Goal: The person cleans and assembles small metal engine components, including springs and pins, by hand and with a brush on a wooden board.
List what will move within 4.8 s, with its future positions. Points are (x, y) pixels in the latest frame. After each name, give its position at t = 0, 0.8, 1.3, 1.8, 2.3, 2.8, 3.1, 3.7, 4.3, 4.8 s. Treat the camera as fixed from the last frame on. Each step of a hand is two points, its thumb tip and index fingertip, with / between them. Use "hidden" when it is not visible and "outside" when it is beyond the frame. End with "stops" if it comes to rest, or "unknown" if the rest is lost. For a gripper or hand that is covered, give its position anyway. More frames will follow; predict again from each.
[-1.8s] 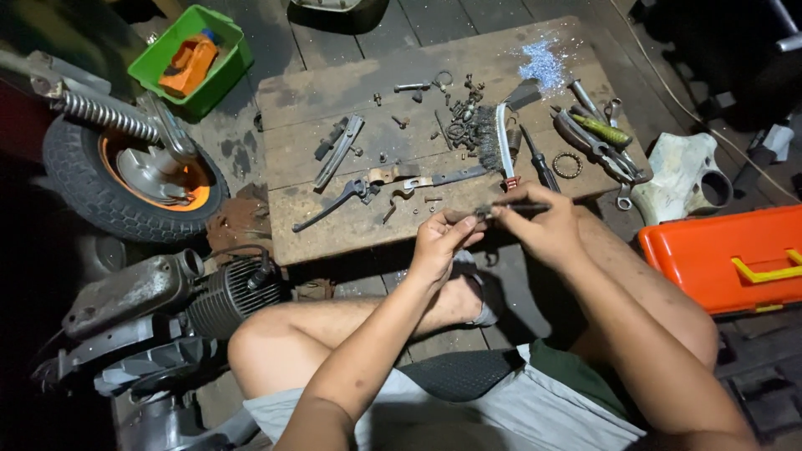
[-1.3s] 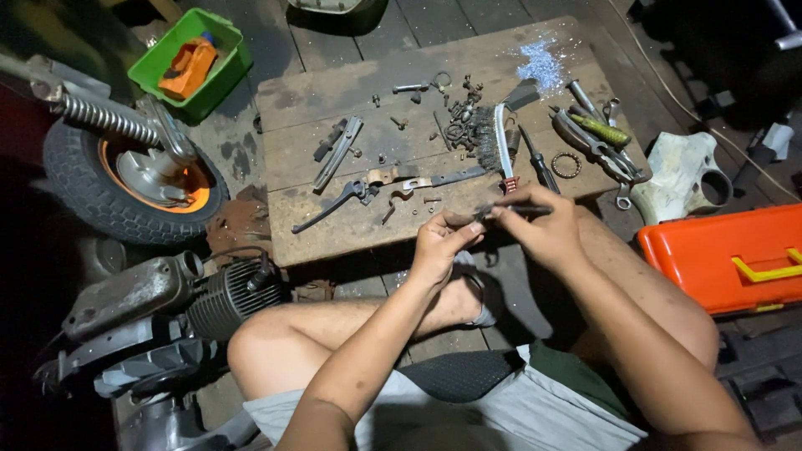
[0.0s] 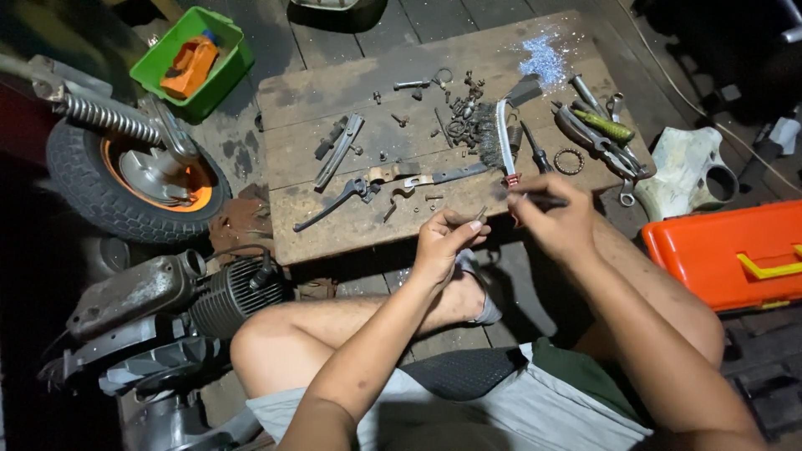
small black wire brush: (531, 198) (531, 198) (534, 192) (522, 206) (525, 206) (541, 195) (507, 221) (508, 222) (540, 198) (531, 201)
small thin bolt: (481, 214) (482, 213) (481, 214) (486, 217) (484, 223) (478, 221) (479, 225) (476, 226) (453, 211) (455, 205)
left hand: (478, 224)/(468, 221) (473, 220)/(467, 224) (472, 220)/(466, 223) (483, 224)/(476, 217) (487, 234)/(465, 217) (483, 232)/(455, 216) (484, 231)/(458, 216) (479, 233)/(455, 222) (450, 219)/(451, 209) (451, 210)/(452, 205)
right hand: (514, 199)/(515, 189) (511, 200)/(514, 189) (512, 199)/(515, 187) (504, 209)/(504, 198) (500, 208)/(504, 194) (517, 195)/(522, 186) (490, 220)/(493, 213) (490, 226)/(492, 217) (515, 199)/(519, 189) (509, 202)/(510, 192)

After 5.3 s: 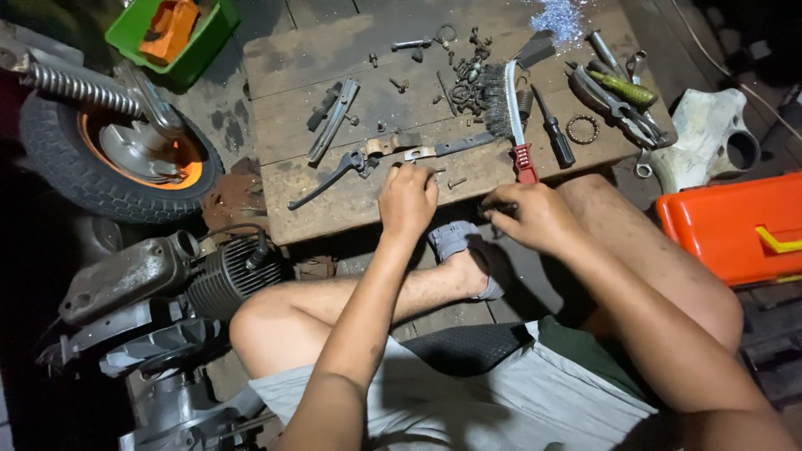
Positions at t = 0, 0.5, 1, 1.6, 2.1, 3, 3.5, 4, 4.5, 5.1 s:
small black wire brush: (504, 208) (504, 209) (532, 182) (553, 182) (539, 190) (539, 179) (538, 186) (540, 184) (530, 195) (518, 209)
small thin bolt: (437, 172) (440, 169) (477, 185) (493, 186) (489, 192) (496, 186) (499, 188) (498, 188) (498, 190) (493, 195)
left hand: (433, 182)/(431, 174) (432, 176)/(428, 174) (475, 186)/(469, 181) (483, 192)/(476, 190) (482, 195)/(478, 190) (484, 196)/(479, 192) stops
right hand: (493, 215)/(487, 203) (491, 218)/(486, 205) (506, 185)/(509, 171) (524, 185)/(532, 177) (519, 188)/(525, 184) (517, 177)/(522, 170) (513, 183)/(518, 176) (516, 179)/(520, 175) (514, 188)/(514, 191) (498, 203)/(499, 202)

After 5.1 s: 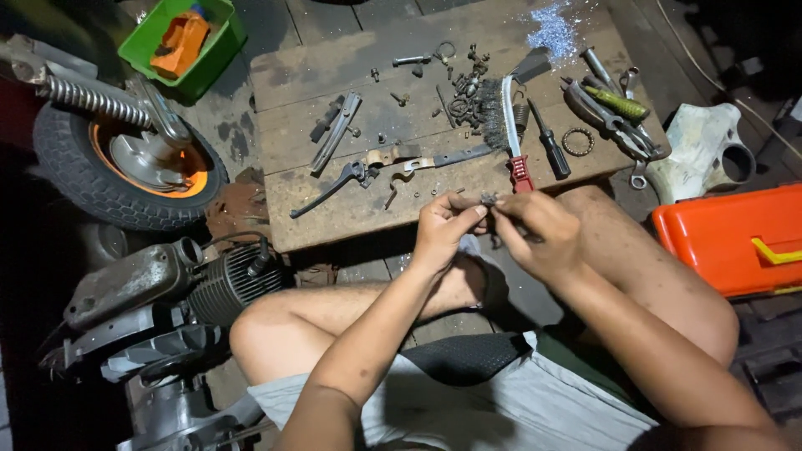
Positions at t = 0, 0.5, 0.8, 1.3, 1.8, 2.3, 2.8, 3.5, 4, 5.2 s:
small black wire brush: (513, 218) (513, 202) (513, 194) (499, 202) (497, 204) (494, 206) (501, 201) (492, 206) (493, 204) (503, 204)
small thin bolt: (487, 204) (477, 193) (476, 188) (481, 202) (481, 205) (481, 207) (482, 202) (474, 207) (480, 207) (481, 204)
left hand: (483, 208)/(475, 208) (471, 199)/(465, 198) (469, 199)/(463, 197) (474, 203)/(466, 204) (475, 206)/(467, 204) (476, 208)/(468, 206) (475, 207)/(467, 205) (468, 206)/(443, 207) (476, 209)/(454, 210) (480, 211)/(456, 207)
right hand: (493, 212)/(495, 211) (499, 200)/(496, 192) (506, 196)/(502, 183) (491, 211)/(494, 200) (489, 209)/(491, 197) (491, 207)/(489, 199) (494, 205)/(496, 197) (484, 208)/(492, 209) (490, 208)/(492, 201) (497, 208)/(500, 198)

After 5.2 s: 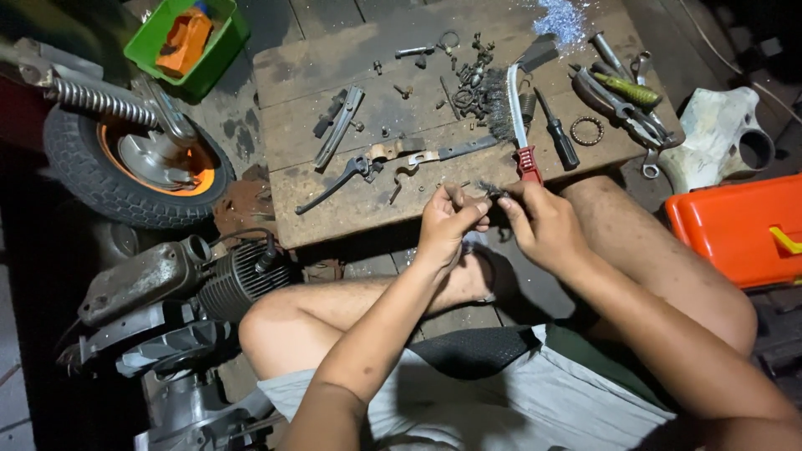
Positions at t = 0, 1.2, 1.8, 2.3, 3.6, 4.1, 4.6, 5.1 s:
small black wire brush: (509, 198) (496, 207) (528, 188) (514, 196) (531, 361) (504, 396) (481, 282) (504, 188)
small thin bolt: (486, 198) (474, 205) (480, 208) (485, 210) (488, 358) (488, 394) (457, 290) hidden
left hand: (485, 205)/(461, 201) (474, 204)/(464, 198) (474, 202)/(462, 194) (480, 211)/(478, 202) (490, 364)/(482, 360) (486, 388)/(481, 376) (464, 291)/(458, 281) (405, 211)/(400, 213)
right hand: (502, 202)/(505, 191) (490, 212)/(495, 208) (519, 193)/(519, 183) (518, 201)/(513, 195) (520, 362)/(525, 355) (496, 401)/(505, 389) (468, 282)/(475, 276) (508, 192)/(500, 199)

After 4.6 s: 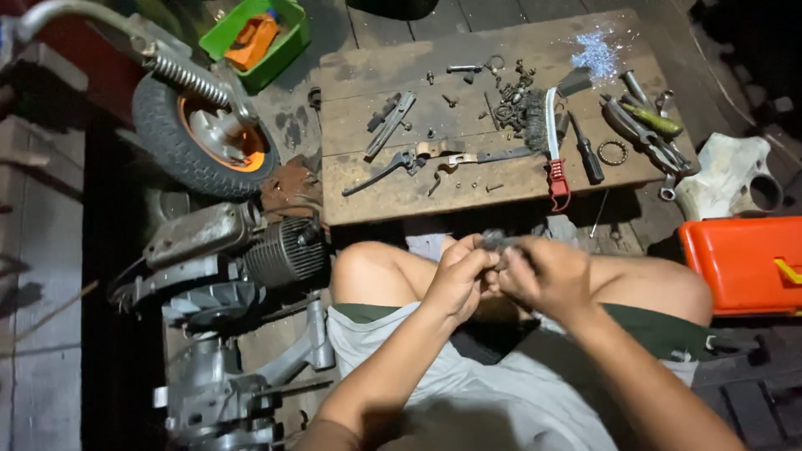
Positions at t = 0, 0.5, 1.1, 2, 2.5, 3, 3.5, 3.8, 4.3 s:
small black wire brush: (515, 249) (537, 179) (538, 166) (516, 169) (523, 160) (515, 155) (525, 146) (537, 147) (525, 157)
left hand: (499, 258)/(494, 252) (448, 197)/(443, 200) (514, 166)/(504, 174) (454, 177)/(447, 176) (432, 178)/(425, 174) (473, 164)/(464, 153) (505, 161)/(496, 139) (489, 166)/(486, 156) (490, 158)/(480, 156)
right hand: (503, 249)/(510, 245) (540, 182)/(533, 188) (542, 169)/(537, 165) (515, 178)/(520, 172) (528, 169)/(529, 159) (522, 159)/(521, 153) (528, 143)/(528, 141) (551, 137)/(548, 137) (518, 155)/(524, 150)

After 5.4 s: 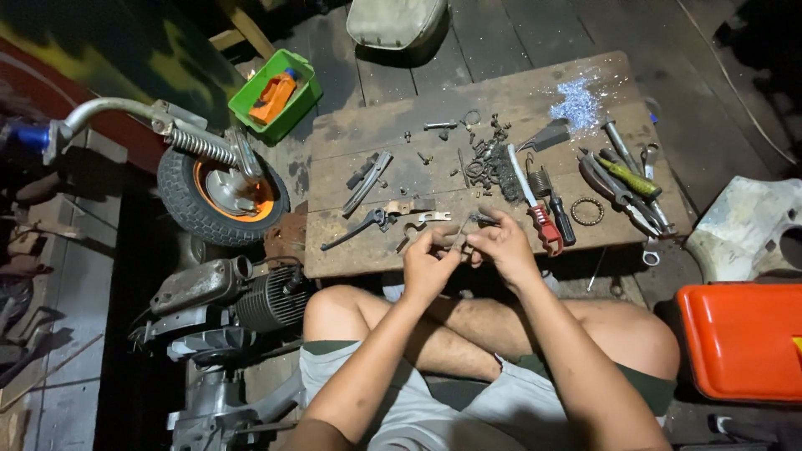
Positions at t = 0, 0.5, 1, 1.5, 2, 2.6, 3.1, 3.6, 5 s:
flat grey metal strip: (460, 238) (471, 241) (480, 237) (503, 227) (494, 234) (493, 232) (494, 235) (496, 236) (480, 223)
left hand: (456, 250)/(452, 247) (460, 249)/(452, 247) (458, 238)/(459, 221) (439, 251)/(438, 240) (460, 237)/(458, 230) (476, 231)/(472, 223) (480, 236)/(476, 225) (481, 234)/(478, 226) (475, 235)/(474, 226)
right hand: (469, 239)/(483, 212) (473, 242)/(480, 230) (492, 218)/(496, 206) (504, 215)/(503, 200) (497, 216)/(492, 201) (495, 217)/(487, 205) (498, 215)/(491, 213) (497, 213)/(496, 218) (489, 221)/(487, 227)

